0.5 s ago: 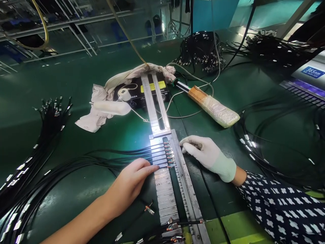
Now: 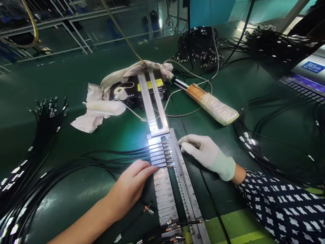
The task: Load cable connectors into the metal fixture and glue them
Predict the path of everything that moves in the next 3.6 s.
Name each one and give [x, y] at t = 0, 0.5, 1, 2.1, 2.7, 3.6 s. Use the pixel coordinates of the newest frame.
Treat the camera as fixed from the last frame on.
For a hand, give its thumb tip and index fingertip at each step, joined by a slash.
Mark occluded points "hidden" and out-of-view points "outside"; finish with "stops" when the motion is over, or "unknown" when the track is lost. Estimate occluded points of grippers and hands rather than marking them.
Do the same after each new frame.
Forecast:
left hand: [145, 175]/[158, 169] [144, 176]/[158, 170] [157, 173]/[170, 165] [142, 182]/[157, 175] [144, 181]/[158, 173] [154, 133]/[150, 131]
right hand: [183, 144]/[178, 147] [183, 145]/[178, 147] [184, 148]/[180, 150] [189, 154]/[185, 156] [189, 155]/[185, 156] [176, 158]/[172, 149]

